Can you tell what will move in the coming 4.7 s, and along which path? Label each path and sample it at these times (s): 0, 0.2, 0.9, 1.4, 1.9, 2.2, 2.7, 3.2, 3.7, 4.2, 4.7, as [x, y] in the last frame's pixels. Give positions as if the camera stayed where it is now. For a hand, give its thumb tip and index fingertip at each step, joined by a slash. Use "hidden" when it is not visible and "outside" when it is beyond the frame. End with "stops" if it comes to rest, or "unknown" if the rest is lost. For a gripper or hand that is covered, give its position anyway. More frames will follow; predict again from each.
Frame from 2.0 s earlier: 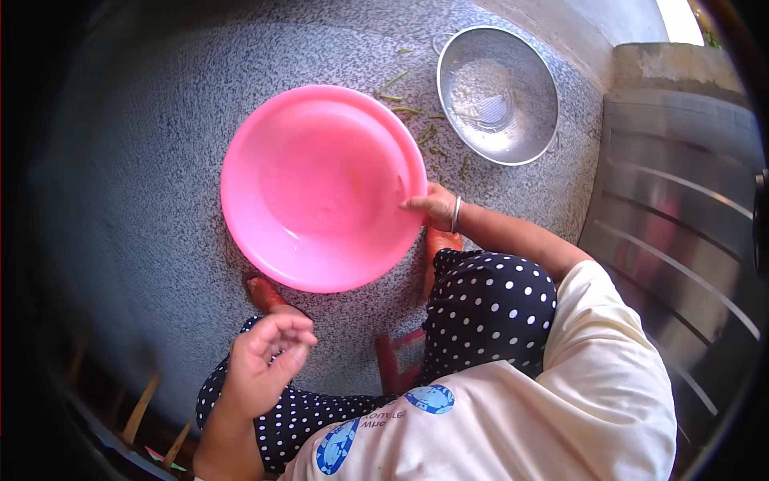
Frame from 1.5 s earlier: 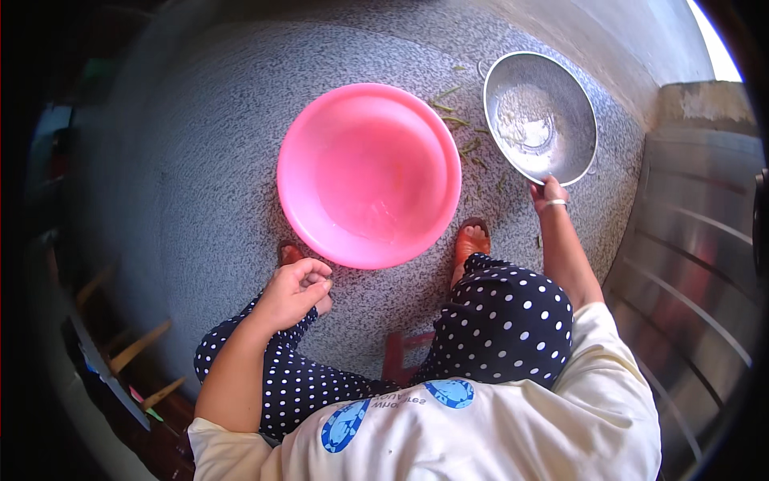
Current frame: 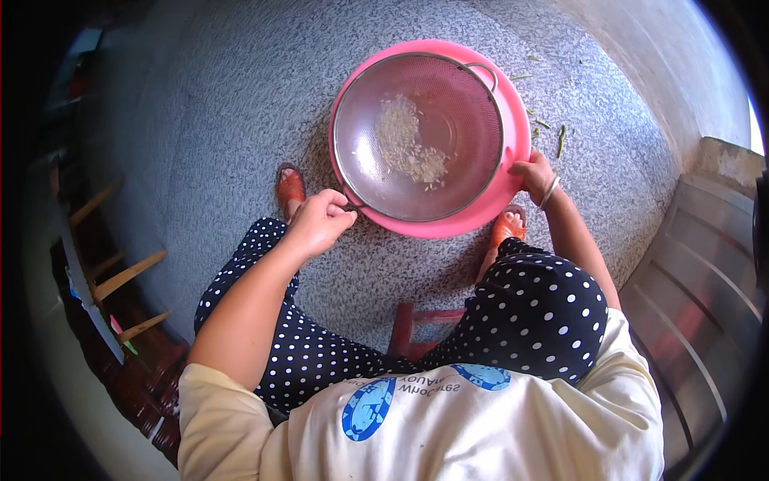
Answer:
pink plastic basin: [430, 139] [439, 143] [467, 180] [466, 183] [470, 173] [469, 166] stops
metal mesh colander: [417, 137] [425, 139] [456, 175] [456, 175] [459, 170] [462, 164] [481, 178] [493, 193] [494, 192] [502, 192] [500, 199]
bunch of small pale grains: [406, 142] [415, 146] [443, 171] [443, 171] [444, 168] [445, 162] [467, 183] [465, 179] [462, 174] [460, 169] [466, 167]
left hand: [355, 216]/[347, 207] [361, 202]/[346, 183] [417, 208]/[415, 190] [422, 198]/[424, 158] [382, 171]/[371, 153] [387, 177]/[370, 159] [413, 182]/[409, 176] [429, 224]/[428, 218] [431, 230]/[427, 231] [438, 199]/[436, 196] [481, 170]/[483, 177]
right hand: [507, 165]/[504, 156] [513, 157]/[517, 152] [532, 237]/[530, 230] [526, 241]/[522, 235] [535, 216]/[532, 215] [549, 194]/[556, 184] [553, 197]/[561, 193] [536, 132]/[553, 130] [537, 122]/[539, 106] [551, 187]/[568, 188] [545, 198]/[563, 197]

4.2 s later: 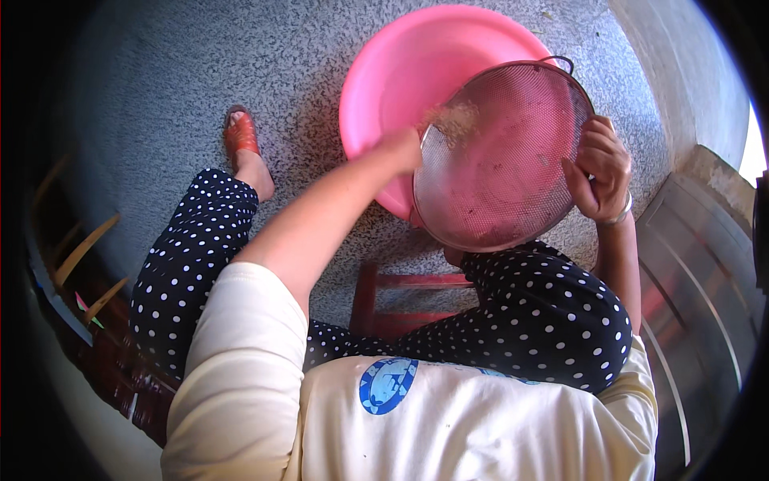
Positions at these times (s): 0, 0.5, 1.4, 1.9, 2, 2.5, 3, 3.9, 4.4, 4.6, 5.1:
metal mesh colander: [505, 156] [500, 164] [494, 166] [504, 157] [515, 149] [518, 146] [521, 149] [525, 154] [524, 163] [523, 161] [507, 147]
bunch of small pale grains: [454, 121] [449, 117] [454, 113] [443, 107] [445, 112] [453, 106] [451, 104] [447, 107] [434, 94] [425, 91] [425, 91]
left hand: [415, 152]/[413, 148] [470, 124]/[471, 132] [448, 124]/[454, 115] [552, 226]/[573, 204] [521, 223]/[543, 193] [480, 143]/[478, 155] [408, 90]/[403, 82] [466, 126]/[462, 128] [467, 125]/[490, 101] [470, 137]/[488, 120] [414, 119]/[407, 114]
right hand: [572, 164]/[591, 170] [562, 175]/[583, 179] [563, 187]/[581, 189] [564, 169]/[584, 171] [569, 172]/[588, 174] [554, 191]/[585, 193] unknown

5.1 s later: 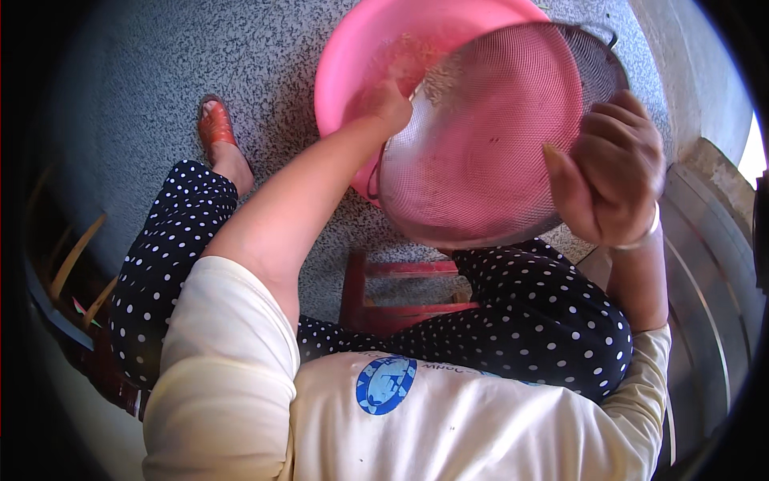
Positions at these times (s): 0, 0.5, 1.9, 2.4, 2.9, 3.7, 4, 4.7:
metal mesh colander: [505, 136] [488, 137] [502, 179] [511, 166] [527, 181] [540, 176] [547, 165] [579, 170]
left hand: [401, 101]/[394, 95] [467, 119]/[467, 128] [454, 141]/[484, 124] [440, 133]/[469, 118] [458, 107]/[478, 74] [436, 94]/[436, 67] [449, 103]/[458, 84] [480, 144]/[512, 116]
right hand: [559, 151]/[601, 184] [553, 137]/[594, 175] [588, 152]/[607, 171] [599, 157]/[618, 169] [606, 167]/[630, 183] [617, 213]/[640, 221] [610, 225]/[637, 232] [661, 248]/[671, 249]

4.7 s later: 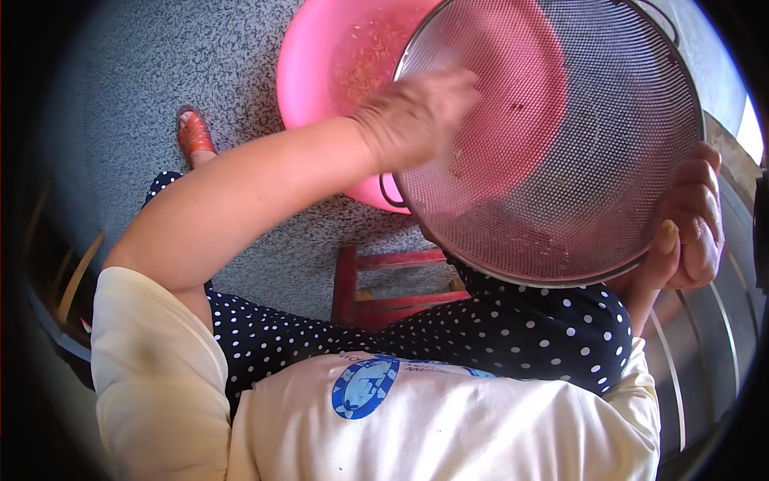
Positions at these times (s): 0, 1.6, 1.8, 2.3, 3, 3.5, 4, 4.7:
pink plastic basin: [421, 84] [421, 84] [421, 84] [421, 84] [417, 81] [426, 57] [603, 197] [519, 280]
metal mesh colander: [548, 135] [514, 147] [513, 148] [578, 142] [592, 147] [615, 172] stops
bunch of small pale grains: [367, 60] [367, 60] [367, 60] [367, 60] [367, 60] [402, 93] [547, 437] [426, 434]
left hand: [441, 120]/[474, 86] [429, 113]/[455, 84] [397, 98]/[421, 70] [350, 102]/[347, 94] [281, 81]/[263, 70] [277, 62]/[259, 49] unknown
right hand: [655, 221]/[669, 220] [623, 178]/[647, 200] [634, 187]/[654, 209] [702, 231]/[683, 233] [548, 187]/[560, 178] [543, 101]/[547, 90] [712, 246]/[711, 221] [664, 293]/[674, 288]

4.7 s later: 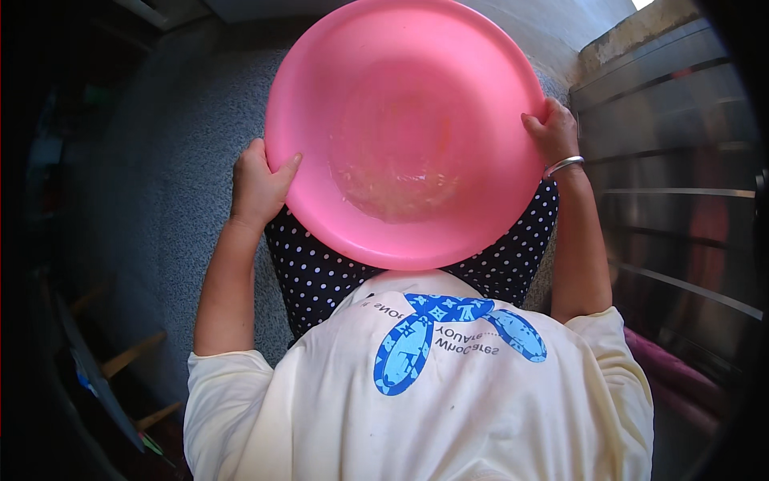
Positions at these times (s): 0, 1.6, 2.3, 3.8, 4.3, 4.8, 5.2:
pink plastic basin: [406, 132] [400, 155] stops
bunch of small pale grains: [399, 190] [391, 182] [432, 185] [417, 170] [407, 175] hidden hidden
left hand: [296, 157]/[282, 151] [404, 220]/[403, 207] [411, 164]/[426, 166] [400, 138]/[428, 153] [405, 149]/[420, 156] [404, 149]/[409, 146] [361, 132]/[365, 122]
right hand: [527, 115]/[542, 112] [458, 169]/[448, 154] [455, 189]/[425, 146] [419, 188]/[417, 182] [439, 169]/[431, 170] [458, 158]/[449, 155] [454, 174]/[448, 164]

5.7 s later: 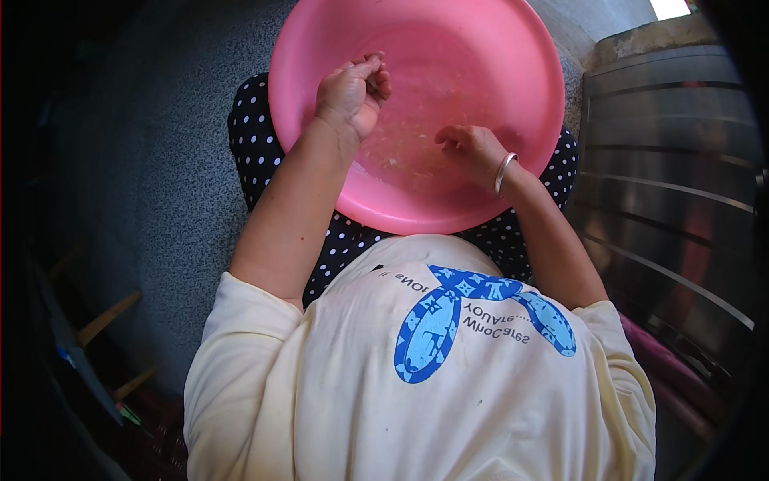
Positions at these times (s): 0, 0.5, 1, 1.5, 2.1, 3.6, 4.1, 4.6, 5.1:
left hand: [375, 60]/[379, 57] [366, 65]/[371, 59] [370, 65]/[378, 59] [372, 65]/[380, 61] [374, 67]/[381, 60] [381, 77]/[389, 66] [382, 76]/[391, 67] [384, 77]/[392, 68] [416, 97]/[417, 93]
right hand: [448, 149]/[440, 143] [450, 133]/[450, 120] [416, 173]/[407, 154] [454, 134]/[451, 132] [411, 170]/[413, 170] [446, 136]/[419, 125] [440, 134]/[419, 124] [439, 128]/[421, 125] [462, 98]/[421, 111]

